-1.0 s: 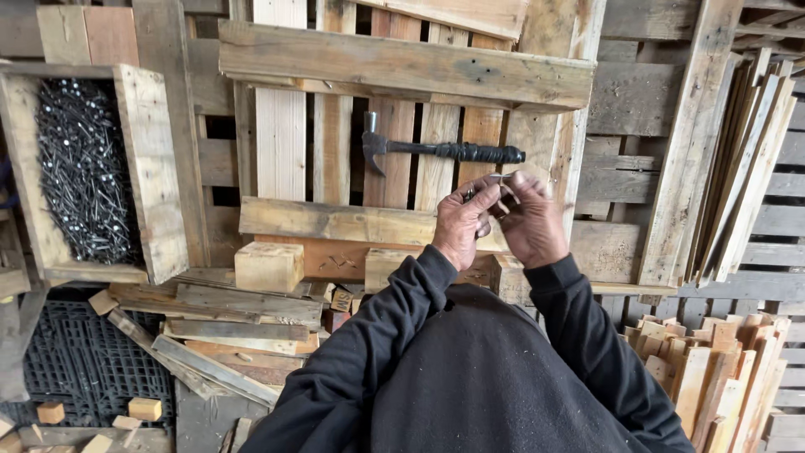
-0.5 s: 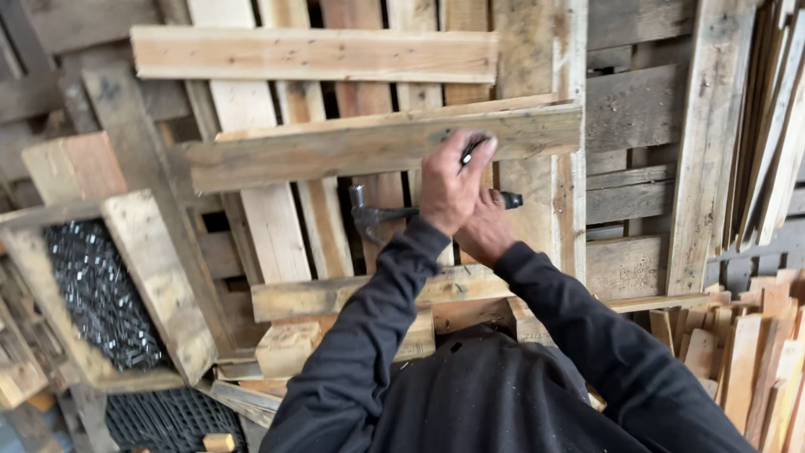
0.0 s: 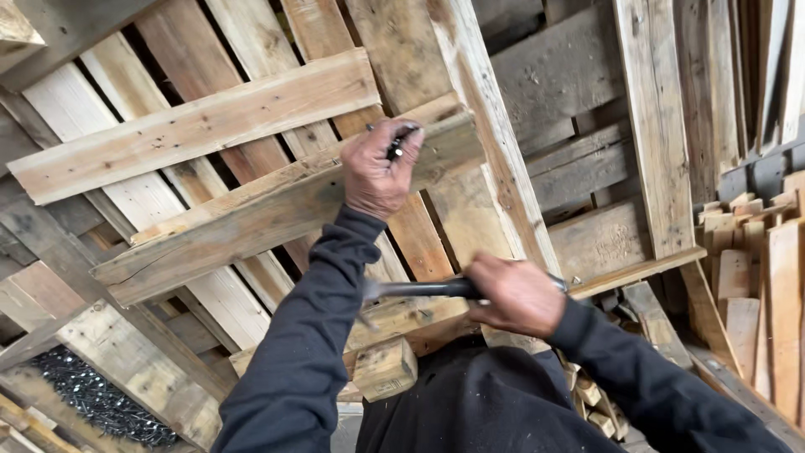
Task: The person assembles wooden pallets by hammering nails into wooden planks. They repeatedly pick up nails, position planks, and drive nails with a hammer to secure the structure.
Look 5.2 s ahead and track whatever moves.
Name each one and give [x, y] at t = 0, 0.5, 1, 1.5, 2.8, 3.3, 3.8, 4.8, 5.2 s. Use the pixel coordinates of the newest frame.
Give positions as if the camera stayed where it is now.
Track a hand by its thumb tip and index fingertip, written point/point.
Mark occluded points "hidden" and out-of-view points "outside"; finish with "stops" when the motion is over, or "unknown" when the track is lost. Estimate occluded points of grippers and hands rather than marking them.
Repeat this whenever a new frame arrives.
claw hammer with black grip: [434, 289] [561, 245] [556, 240] [571, 248] outside [535, 198] [515, 198] [496, 205] [804, 352]
handful of dark nails: [398, 142] [426, 136] [450, 130] [411, 92] [387, 79] [377, 95] [422, 113] [330, 72] [325, 74]
left hand: [420, 130]/[413, 129] [449, 130]/[443, 125] [473, 132]/[471, 119] [426, 84]/[431, 71] [393, 66]/[395, 50] [404, 87]/[405, 90] [439, 115]/[437, 102] [332, 67]/[328, 52] [329, 71]/[319, 54]
right hand: [476, 310]/[480, 281] [534, 310]/[541, 295] [534, 290]/[535, 276] [533, 290]/[524, 274] [768, 343]/[699, 283] [530, 235]/[528, 236] [525, 238]/[525, 237] [534, 227]/[532, 220] [638, 261]/[613, 236]

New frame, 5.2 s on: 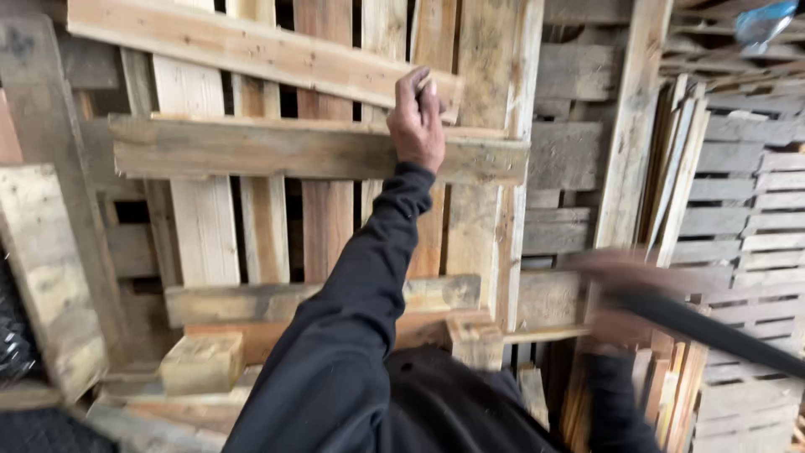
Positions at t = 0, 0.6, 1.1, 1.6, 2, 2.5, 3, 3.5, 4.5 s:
claw hammer with black grip: [717, 333] [470, 214] [324, 191] [327, 200] [323, 199] [240, 165] [316, 197] [313, 217] [291, 154]
handful of dark nails: [421, 91] [351, 175] [200, 187] [151, 110] [158, 124] [181, 122] [243, 257] hidden hidden
left hand: [427, 90]/[425, 76] [336, 154]/[346, 148] [170, 164]/[183, 163] [160, 96]/[160, 92] [168, 107]/[164, 101] [193, 109]/[191, 113] [238, 247]/[239, 243] [283, 259]/[279, 252] [155, 96]/[168, 103]
right hand: [612, 291]/[595, 274] [459, 247]/[459, 251] [320, 219]/[333, 227] [320, 236]/[337, 243] [320, 237]/[338, 245] [252, 214]/[285, 222] [318, 242]/[330, 251] [313, 264]/[324, 265] [312, 159]/[311, 196]

